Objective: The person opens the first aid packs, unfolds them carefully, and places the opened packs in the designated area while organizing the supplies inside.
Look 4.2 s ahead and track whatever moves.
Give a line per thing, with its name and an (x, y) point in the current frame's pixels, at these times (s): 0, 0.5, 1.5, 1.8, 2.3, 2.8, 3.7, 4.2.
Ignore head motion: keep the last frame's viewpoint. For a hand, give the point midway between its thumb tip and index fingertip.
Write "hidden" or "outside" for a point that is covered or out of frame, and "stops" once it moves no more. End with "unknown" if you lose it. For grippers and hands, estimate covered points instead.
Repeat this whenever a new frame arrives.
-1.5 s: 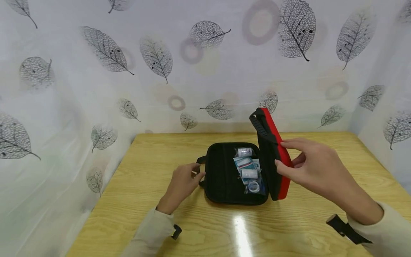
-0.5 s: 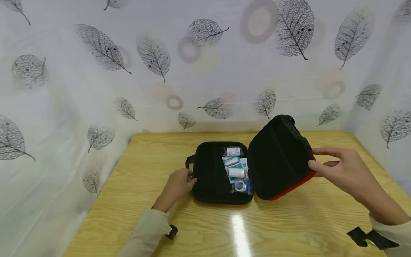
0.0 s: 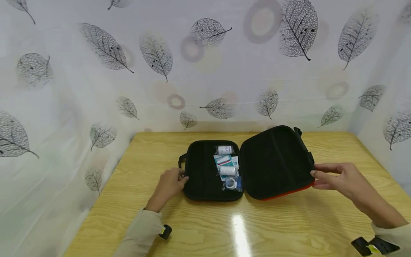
small wrapped white gauze roll: (227, 171) (227, 171) (227, 171) (227, 171) (227, 171) (227, 171) (224, 168) (226, 162)
right hand: (314, 171) (313, 183) (311, 176) (294, 168) (261, 161) (239, 163) (227, 169) (229, 162)

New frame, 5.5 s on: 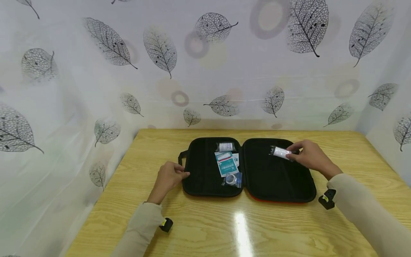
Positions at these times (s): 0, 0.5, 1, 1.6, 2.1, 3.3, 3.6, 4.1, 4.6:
small wrapped white gauze roll: (282, 153) (294, 154) (289, 155) (284, 156) (282, 157) (273, 158) stops
right hand: (286, 154) (299, 155) (294, 156) (288, 157) (285, 157) (283, 158) (283, 157) (277, 156) (256, 167)

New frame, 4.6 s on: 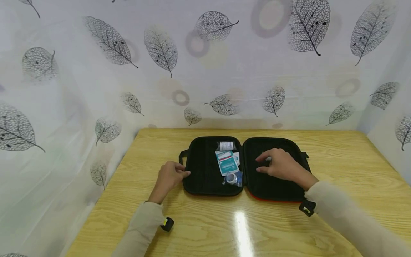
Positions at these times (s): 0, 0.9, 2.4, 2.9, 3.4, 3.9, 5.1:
tape roll in blue and clear wrapper: (232, 178) (232, 178) (274, 162) (295, 162) (301, 169) (296, 170) (280, 169)
right hand: (256, 166) (235, 180) (278, 164) (300, 164) (305, 170) (300, 171) (286, 170)

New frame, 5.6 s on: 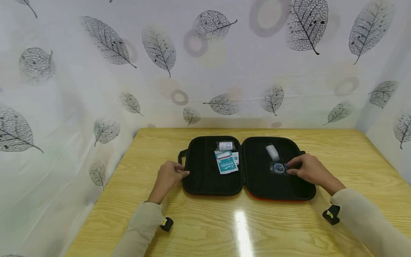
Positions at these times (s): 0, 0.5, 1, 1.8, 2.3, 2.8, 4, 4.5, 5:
wrapped bandage roll with printed label: (225, 146) (225, 146) (225, 146) (225, 146) (225, 146) (225, 145) (253, 143) (280, 153) (302, 166)
right hand: (287, 171) (287, 167) (271, 158) (234, 147) (229, 145) (229, 147) (258, 144) (285, 156) (308, 167)

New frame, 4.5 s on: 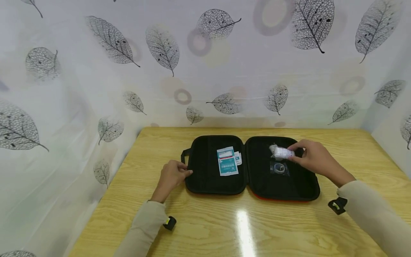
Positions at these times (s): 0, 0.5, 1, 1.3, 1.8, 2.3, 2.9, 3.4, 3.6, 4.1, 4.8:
wrapped bandage roll with printed label: (284, 153) (306, 166) (306, 172) (303, 177) (299, 178) (293, 179) (292, 178) (286, 179) (283, 180) stops
right hand: (288, 155) (313, 167) (312, 173) (307, 178) (302, 181) (296, 181) (302, 180) (296, 180) (293, 181) (294, 178) (312, 169)

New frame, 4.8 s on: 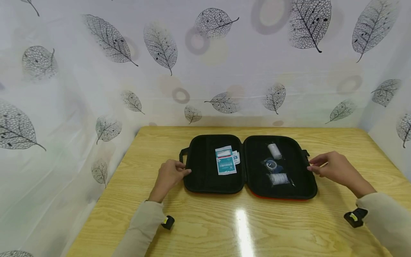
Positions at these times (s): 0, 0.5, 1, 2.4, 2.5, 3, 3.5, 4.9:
left hand: (188, 170) (187, 169) (190, 161) (217, 156) (218, 156) (222, 156) (226, 158) (214, 147)

